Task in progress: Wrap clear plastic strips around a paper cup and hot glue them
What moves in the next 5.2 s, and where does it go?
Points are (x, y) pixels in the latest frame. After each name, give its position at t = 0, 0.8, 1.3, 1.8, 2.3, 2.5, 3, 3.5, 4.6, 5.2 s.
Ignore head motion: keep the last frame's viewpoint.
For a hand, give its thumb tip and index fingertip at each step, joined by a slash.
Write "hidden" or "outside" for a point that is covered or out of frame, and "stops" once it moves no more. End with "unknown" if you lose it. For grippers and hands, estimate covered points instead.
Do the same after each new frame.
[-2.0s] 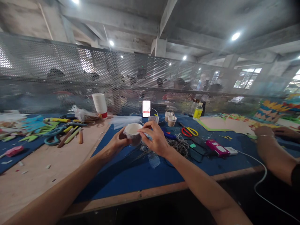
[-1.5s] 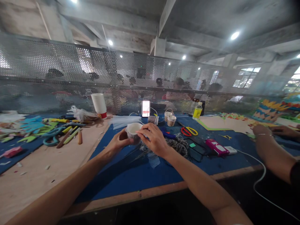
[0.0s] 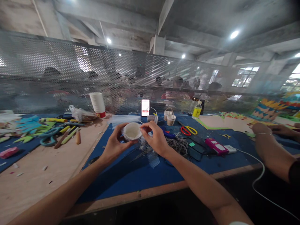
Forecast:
white paper cup wrapped in clear plastic: (132, 133) (133, 133) (133, 134) (132, 133) (134, 134) (136, 136) (138, 139) stops
blue hot glue gun: (169, 135) (169, 135) (166, 132) (172, 127) (164, 121) (161, 128) (160, 133) (159, 135) (156, 137) (157, 137)
left hand: (137, 140)/(130, 125) (137, 140)/(131, 126) (138, 140)/(131, 125) (137, 139)/(130, 125) (138, 141)/(132, 126) (140, 144)/(134, 128) (140, 148)/(138, 130) stops
right hand: (142, 129)/(141, 129) (161, 123)/(159, 122) (167, 135)/(168, 132) (169, 130)/(170, 126) (165, 131)/(163, 132) (162, 140)/(162, 140) (161, 144)/(163, 143) (159, 145)/(163, 145) (156, 146)/(161, 144) (156, 146)/(161, 144)

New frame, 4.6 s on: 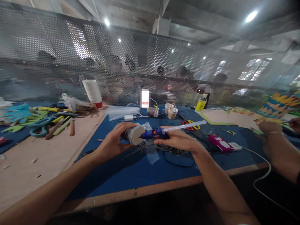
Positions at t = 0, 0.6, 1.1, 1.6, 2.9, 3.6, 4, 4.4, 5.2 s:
white paper cup wrapped in clear plastic: (135, 135) (136, 135) (134, 132) (130, 128) (130, 129) stops
blue hot glue gun: (156, 134) (156, 134) (157, 133) (159, 125) (163, 123) (162, 127) (165, 129) (169, 132) (169, 132)
left hand: (137, 142)/(138, 126) (136, 142)/(137, 125) (136, 141)/(134, 123) (135, 136)/(129, 120) (136, 136)/(126, 120) stops
right hand: (155, 142)/(161, 139) (155, 142)/(161, 139) (156, 141)/(163, 140) (159, 134)/(157, 131) (165, 130)/(167, 125) (165, 130)/(167, 126) (140, 133)/(140, 126) (141, 131)/(139, 131) (142, 133)/(137, 131)

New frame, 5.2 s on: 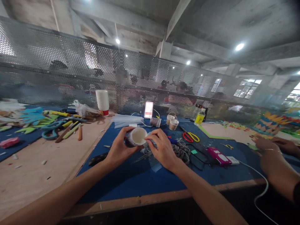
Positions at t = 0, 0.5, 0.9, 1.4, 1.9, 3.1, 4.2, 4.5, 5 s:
left hand: (142, 144)/(136, 129) (142, 147)/(137, 132) (142, 144)/(136, 129) (143, 146)/(137, 131) (143, 144)/(136, 130) (143, 147)/(139, 127) (140, 146)/(142, 146) stops
right hand: (149, 141)/(145, 139) (148, 147)/(143, 146) (154, 140)/(146, 136) (148, 146)/(143, 144) (146, 145)/(146, 142) stops

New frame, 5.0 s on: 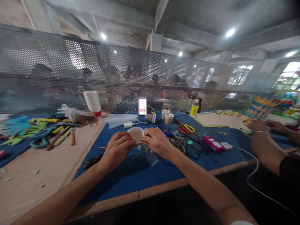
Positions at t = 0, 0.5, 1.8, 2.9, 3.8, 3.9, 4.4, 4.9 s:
white paper cup wrapped in clear plastic: (136, 135) (135, 134) (137, 137) (133, 136) stops
left hand: (134, 144)/(135, 144) (134, 144)/(135, 144) (135, 147)/(139, 146) (138, 144)/(134, 130) (134, 138)/(135, 131) (134, 138)/(135, 131) (136, 139)/(133, 130) (138, 142)/(131, 129)
right hand: (142, 142)/(140, 140) (142, 143)/(140, 140) (144, 137)/(145, 127) (144, 138)/(143, 127) (140, 143)/(134, 130) (140, 143)/(133, 132) (144, 139)/(140, 130) (147, 133)/(146, 133)

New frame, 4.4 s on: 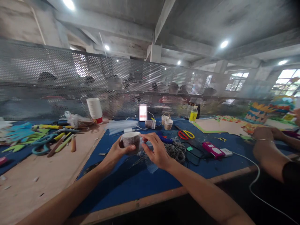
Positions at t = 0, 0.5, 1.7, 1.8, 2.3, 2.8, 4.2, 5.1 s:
blue hot glue gun: (165, 139) (165, 139) (165, 139) (165, 139) (165, 139) (161, 138) (147, 144) (146, 145)
left hand: (136, 145)/(133, 136) (138, 148)/(132, 135) (140, 156)/(133, 133) (140, 156)/(134, 134) (139, 155)/(137, 140) (138, 151)/(134, 139) (135, 147)/(127, 133) (135, 149)/(129, 134)
right hand: (144, 145)/(141, 136) (147, 139)/(146, 139) (142, 144)/(144, 136) (142, 144)/(144, 136) (145, 140)/(145, 134) (161, 137)/(163, 133) (148, 151)/(150, 147) (150, 150)/(151, 146)

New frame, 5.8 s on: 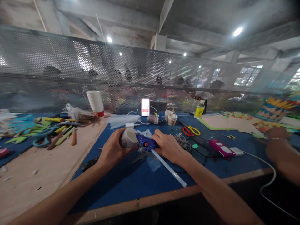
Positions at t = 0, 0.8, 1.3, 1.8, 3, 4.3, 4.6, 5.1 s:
white paper cup wrapped in clear plastic: (129, 138) (128, 136) (129, 136) (126, 134) (128, 135) (134, 141) stops
blue hot glue gun: (147, 142) (150, 136) (154, 129) (155, 128) (164, 132) hidden hidden (171, 138)
left hand: (135, 145)/(129, 129) (136, 143)/(127, 128) (136, 143)/(130, 129) (135, 140)/(129, 129) (136, 144)/(130, 129) (139, 153)/(135, 133) (140, 153)/(135, 133) (139, 150)/(135, 133)
right hand: (153, 147)/(154, 143) (149, 143)/(156, 143) (153, 137)/(150, 140) (156, 135)/(153, 140) (168, 137)/(169, 132) (142, 135)/(142, 134) (142, 138)/(142, 135) (142, 139)/(141, 134)

